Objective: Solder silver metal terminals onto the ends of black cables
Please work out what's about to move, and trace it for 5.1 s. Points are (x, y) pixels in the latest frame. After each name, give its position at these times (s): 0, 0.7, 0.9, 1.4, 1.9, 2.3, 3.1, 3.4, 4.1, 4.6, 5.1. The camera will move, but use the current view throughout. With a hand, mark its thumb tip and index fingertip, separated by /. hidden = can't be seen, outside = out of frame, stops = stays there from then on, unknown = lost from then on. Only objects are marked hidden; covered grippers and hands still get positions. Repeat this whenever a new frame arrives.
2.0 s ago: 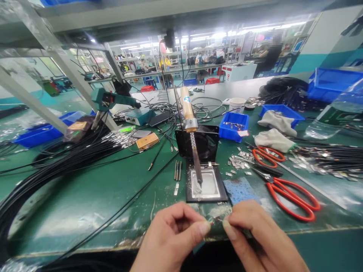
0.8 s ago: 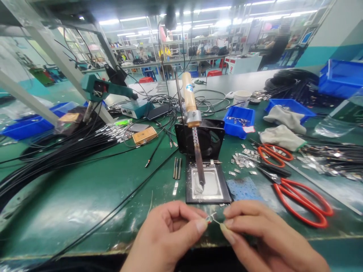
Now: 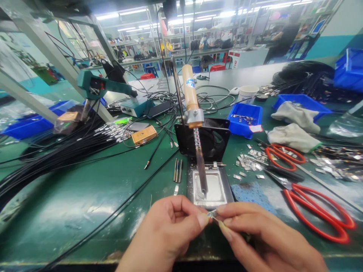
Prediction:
small silver connector with green circuit board: (211, 214) (209, 205) (208, 203) (208, 200) (207, 198) (207, 198) (208, 197) (208, 197) (207, 204) (207, 207) (206, 201)
thin solder wire: (216, 219) (213, 211) (212, 210) (211, 206) (210, 205) (210, 204) (211, 204) (212, 205) hidden hidden hidden
left hand: (212, 212)/(202, 226) (207, 202)/(198, 215) (208, 202)/(197, 213) (205, 198)/(194, 210) (206, 196)/(194, 208) (205, 195)/(196, 207) (207, 195)/(196, 208) (204, 195)/(195, 209) (204, 200)/(198, 214) (207, 206)/(203, 215) (204, 202)/(202, 212)
right hand: (226, 231)/(227, 233) (221, 220)/(222, 223) (220, 219)/(220, 220) (218, 215)/(218, 215) (217, 214)/(217, 214) (219, 215)/(218, 215) (219, 214)/(218, 214) (221, 215)/(220, 217) (223, 217)/(225, 225) (210, 200)/(213, 222) (208, 194)/(208, 214)

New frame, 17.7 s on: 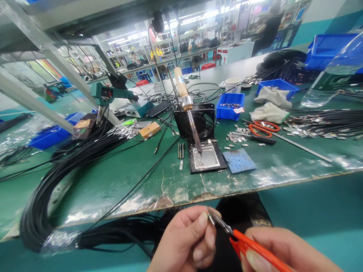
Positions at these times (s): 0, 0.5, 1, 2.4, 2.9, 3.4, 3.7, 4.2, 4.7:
small silver connector with green circuit board: (210, 218) (211, 220) (218, 227) (209, 222) (214, 224) (218, 227) stops
large red-handled scissors: hidden hidden (278, 174) (272, 164) stops
left hand: (211, 215)/(220, 220) (212, 217)/(222, 220) (217, 231)/(213, 208) (213, 226)/(209, 216) unknown

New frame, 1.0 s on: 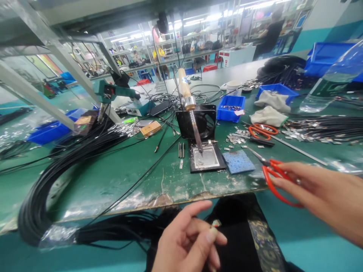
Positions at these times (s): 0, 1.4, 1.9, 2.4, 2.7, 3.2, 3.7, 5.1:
small silver connector with green circuit board: (216, 224) (208, 219) (212, 222) (216, 224) (217, 224) (217, 224) (218, 224) (219, 219)
large red-handled scissors: (276, 175) (270, 166) stops
left hand: (215, 228)/(212, 206) (211, 223)/(207, 214) unknown
right hand: (268, 173)/(269, 170) (228, 240)/(210, 221) (217, 216)/(215, 224) (216, 221)/(222, 235) (217, 216)/(220, 232) (216, 217)/(221, 235) (219, 220)/(222, 238) (219, 214)/(222, 233)

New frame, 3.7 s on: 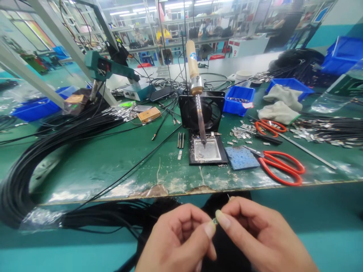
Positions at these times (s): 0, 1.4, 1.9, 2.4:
small silver connector with green circuit board: (216, 221) (216, 215) (214, 195) (209, 169)
thin solder wire: (229, 196) (229, 194) (221, 182) (213, 170)
left hand: (220, 220)/(216, 235) (220, 213)/(216, 231) (214, 194)/(210, 208) (209, 168)/(206, 182)

